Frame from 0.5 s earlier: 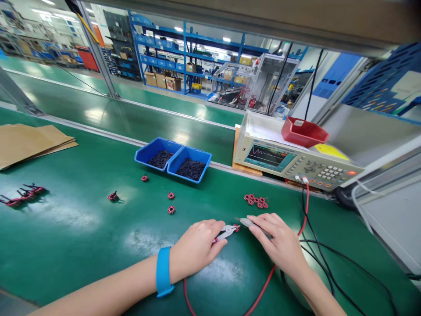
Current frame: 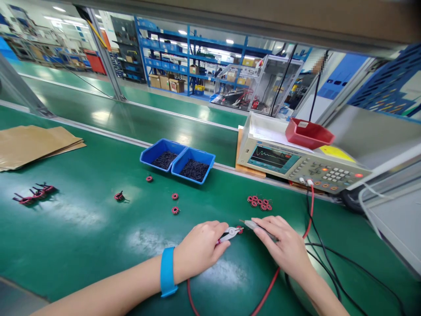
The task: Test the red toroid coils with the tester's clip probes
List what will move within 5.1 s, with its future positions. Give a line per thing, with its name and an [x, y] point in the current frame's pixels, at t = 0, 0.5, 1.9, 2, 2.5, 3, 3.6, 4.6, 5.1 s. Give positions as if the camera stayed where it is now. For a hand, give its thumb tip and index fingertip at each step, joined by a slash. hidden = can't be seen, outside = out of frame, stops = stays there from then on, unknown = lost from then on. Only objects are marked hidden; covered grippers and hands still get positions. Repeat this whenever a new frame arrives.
grey clip probe with red cable: [229, 234] [229, 234] [227, 234] [228, 234] [228, 234] [228, 234] [211, 232] [223, 225] [227, 226]
grey clip probe with black cable: [257, 228] [259, 232] [266, 236] [266, 236] [264, 243] [255, 239] [279, 225] [255, 230] [255, 229]
red toroid coil: [240, 230] [240, 230] [240, 230] [241, 230] [240, 231] [240, 228] [174, 200] stops
left hand: [229, 243]/[231, 233] [229, 244]/[231, 234] [229, 243]/[231, 235] [228, 243]/[231, 235] [229, 243]/[232, 233] [228, 241]/[232, 232] [209, 239]/[210, 227] [225, 233]/[223, 234] [229, 232]/[225, 237]
right hand: [257, 230]/[251, 222] [259, 232]/[253, 226] [265, 235]/[258, 232] [265, 235]/[258, 232] [263, 241]/[255, 238] [254, 240]/[249, 237] [277, 221]/[275, 226] [254, 230]/[251, 226] [254, 229]/[250, 225]

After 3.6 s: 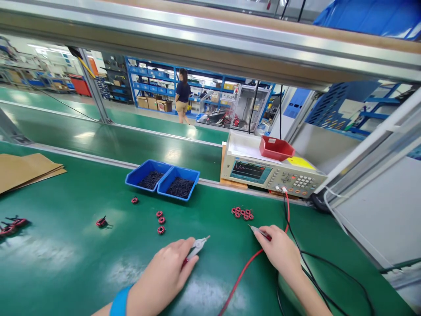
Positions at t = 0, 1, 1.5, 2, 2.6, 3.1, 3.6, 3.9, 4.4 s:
grey clip probe with red cable: [197, 248] [207, 240] [211, 239] stops
grey clip probe with black cable: [260, 233] [239, 240] [238, 240] [244, 240] [241, 246] [241, 246] [241, 243] [241, 243] [236, 236]
left hand: [194, 255]/[196, 243] [210, 247]/[208, 248] [213, 245]/[210, 252] [215, 246]/[210, 252] stops
right hand: [258, 229]/[257, 235] [238, 241]/[235, 237] [237, 240]/[234, 237] [244, 242]/[239, 237] [240, 247]/[236, 243] [240, 249]/[237, 243] [240, 246]/[237, 240] [240, 246]/[237, 241] [237, 238]/[233, 231]

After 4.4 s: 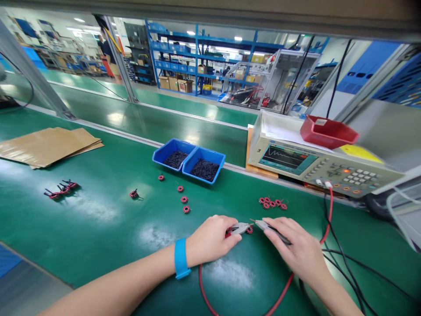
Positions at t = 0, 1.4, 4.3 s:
grey clip probe with red cable: [239, 229] [239, 229] [213, 220]
red toroid coil: [249, 230] [250, 230] [168, 208]
left hand: [243, 237]/[236, 240] [241, 237]/[236, 239] [217, 227]/[218, 222]

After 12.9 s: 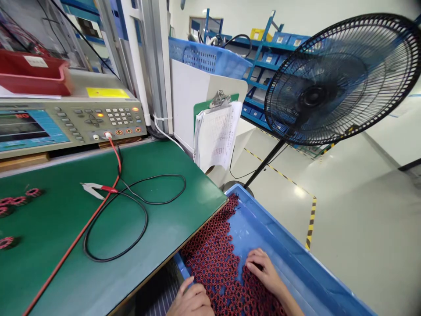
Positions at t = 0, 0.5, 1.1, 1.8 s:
right hand: [246, 263]/[246, 270] [239, 219]/[239, 217] [229, 218]/[230, 214] [233, 223]/[227, 214]

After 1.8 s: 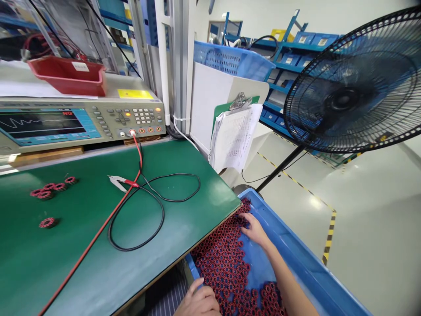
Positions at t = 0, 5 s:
right hand: [244, 228]/[238, 218] [242, 231]/[244, 237]

